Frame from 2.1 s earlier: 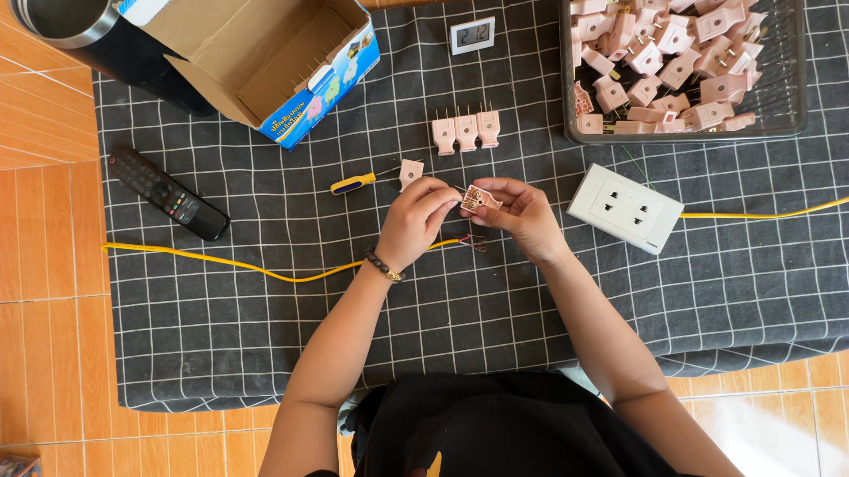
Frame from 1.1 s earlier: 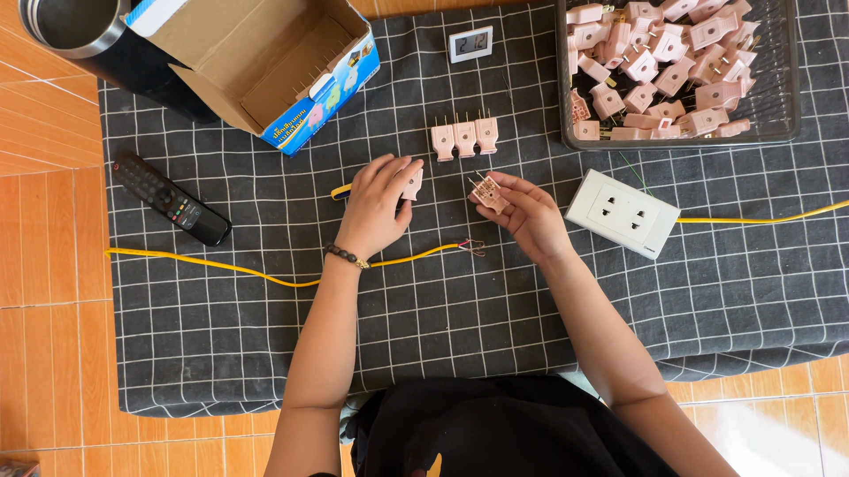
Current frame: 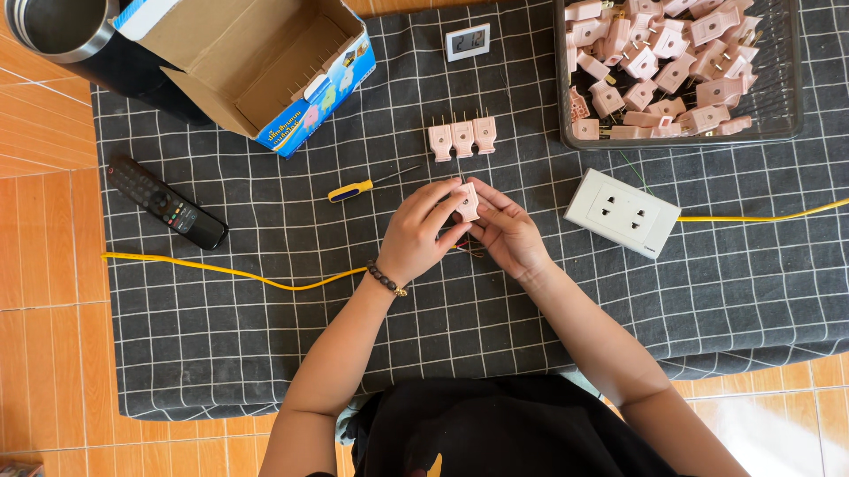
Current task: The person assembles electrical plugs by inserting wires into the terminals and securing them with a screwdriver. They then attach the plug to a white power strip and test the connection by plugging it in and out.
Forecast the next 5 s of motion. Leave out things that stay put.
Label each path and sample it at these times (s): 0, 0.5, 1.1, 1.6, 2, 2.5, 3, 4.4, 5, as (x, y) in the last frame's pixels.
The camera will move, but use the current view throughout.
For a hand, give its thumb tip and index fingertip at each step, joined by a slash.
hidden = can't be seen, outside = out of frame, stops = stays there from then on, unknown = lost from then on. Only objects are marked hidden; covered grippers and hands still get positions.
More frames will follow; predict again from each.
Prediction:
open pink plug body with metal prongs: (471, 203) (470, 200) (497, 180) (504, 178) (507, 178) (503, 180) stops
pink plug cover: (466, 201) (460, 198) (435, 196) stops
yellow and blue screwdriver: (361, 187) (361, 187) (361, 187) (351, 166) (438, 207) (442, 215) stops
left hand: (472, 218)/(468, 194) (466, 217)/(459, 193) (389, 200)/(393, 166) (339, 167)/(353, 151) (444, 206)/(443, 189) (443, 212)/(445, 200) (440, 213)/(448, 206) (438, 213)/(456, 195) (434, 213)/(439, 179)
right hand: (480, 209)/(470, 182) (481, 206)/(467, 182) (506, 184)/(500, 165) (508, 179)/(505, 164) (511, 177)/(509, 161) (505, 182)/(510, 161) (499, 189)/(504, 169) (494, 195)/(497, 174) (499, 191)/(504, 171)

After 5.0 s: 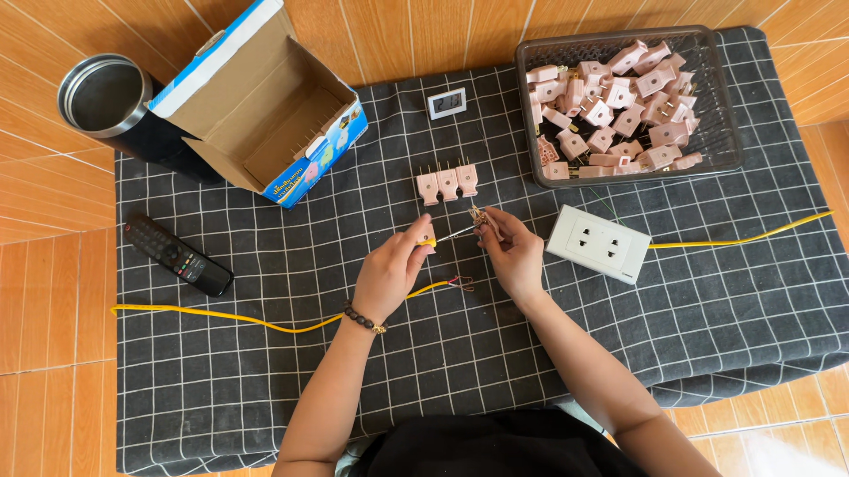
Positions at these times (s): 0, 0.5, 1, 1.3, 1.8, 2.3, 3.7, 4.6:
open pink plug body with metal prongs: (483, 220) (483, 219) (483, 221) (484, 223) (485, 222) (485, 223) (490, 221) (468, 241)
yellow and blue screwdriver: (430, 242) (431, 240) (436, 244) (431, 246) (431, 247) (433, 245) (437, 250) (437, 262)
left hand: (426, 249)/(428, 218) (424, 248)/(435, 225) (433, 251)/(444, 229) (436, 250)/(439, 232) (433, 248)/(434, 241) (431, 249)/(439, 243) (450, 242)/(444, 237) (454, 253)/(453, 245)
right hand: (485, 227)/(488, 209) (485, 227)/(488, 208) (484, 228)/(487, 208) (480, 227)/(484, 207) (482, 226)/(486, 208) (482, 229)/(486, 211) (494, 220)/(493, 212) (466, 242)/(466, 231)

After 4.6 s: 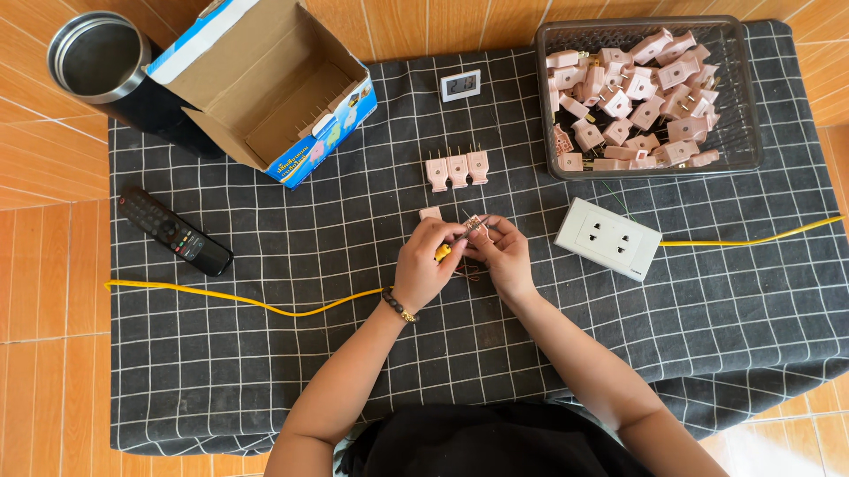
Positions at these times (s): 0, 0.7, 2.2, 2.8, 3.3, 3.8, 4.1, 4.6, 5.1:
open pink plug body with metal prongs: (476, 228) (466, 235) (477, 223) (507, 195) (507, 196) (507, 198) stops
yellow and blue screwdriver: (446, 248) (441, 241) (410, 213) (443, 227) (436, 229) (437, 231) (438, 231) (440, 226) (441, 225)
left hand: (463, 240)/(463, 231) (443, 237)/(451, 234) (416, 211)/(417, 199) (440, 231)/(455, 218) (441, 228)/(447, 217) (443, 231)/(450, 222) (444, 229)/(448, 223) (445, 230)/(444, 221) (441, 231)/(446, 209)
right hand: (474, 229)/(475, 218) (460, 239)/(459, 228) (471, 224)/(468, 214) (503, 198)/(506, 185) (501, 203)/(507, 188) stops

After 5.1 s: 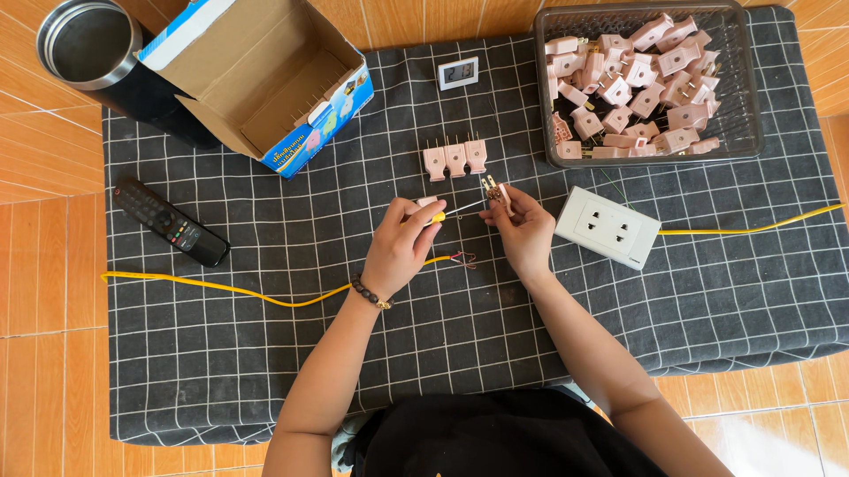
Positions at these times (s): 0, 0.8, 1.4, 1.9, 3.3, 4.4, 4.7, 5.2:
yellow and blue screwdriver: (436, 219) (437, 217) (432, 219) (431, 215) (435, 219) (378, 210) stops
left hand: (437, 225)/(442, 202) (433, 224)/(442, 195) (430, 223)/(425, 188) (428, 219)/(432, 189) (435, 224)/(452, 207) (459, 243)/(463, 231) (451, 238)/(452, 230) (454, 229)/(458, 224)
right hand: (493, 201)/(499, 185) (495, 200)/(501, 185) (486, 205)/(489, 191) (489, 202)/(493, 188) (491, 203)/(495, 189) (487, 201)/(482, 192) stops

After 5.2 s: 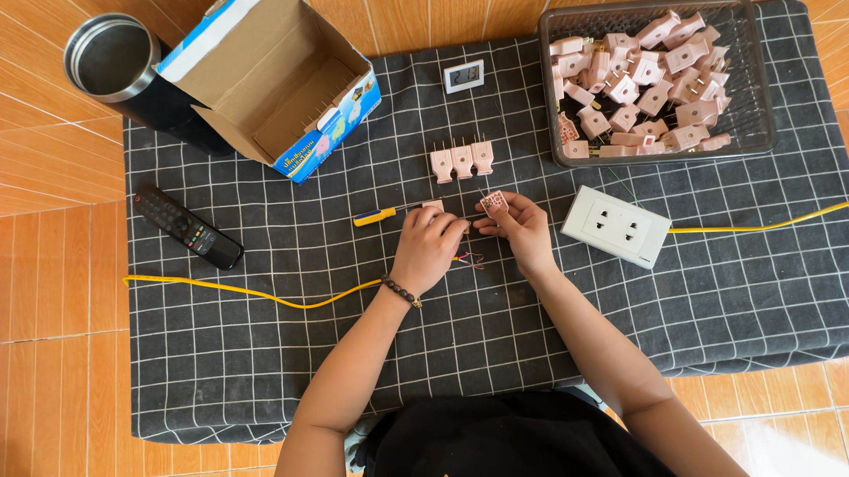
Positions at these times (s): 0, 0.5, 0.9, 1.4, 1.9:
open pink plug body with metal prongs: (494, 204) (478, 213) (463, 230) (469, 238) (468, 241)
right hand: (493, 203)/(487, 195) (476, 215)/(471, 203) (460, 238)/(453, 220) (462, 232)/(451, 225) (460, 236)/(448, 226)

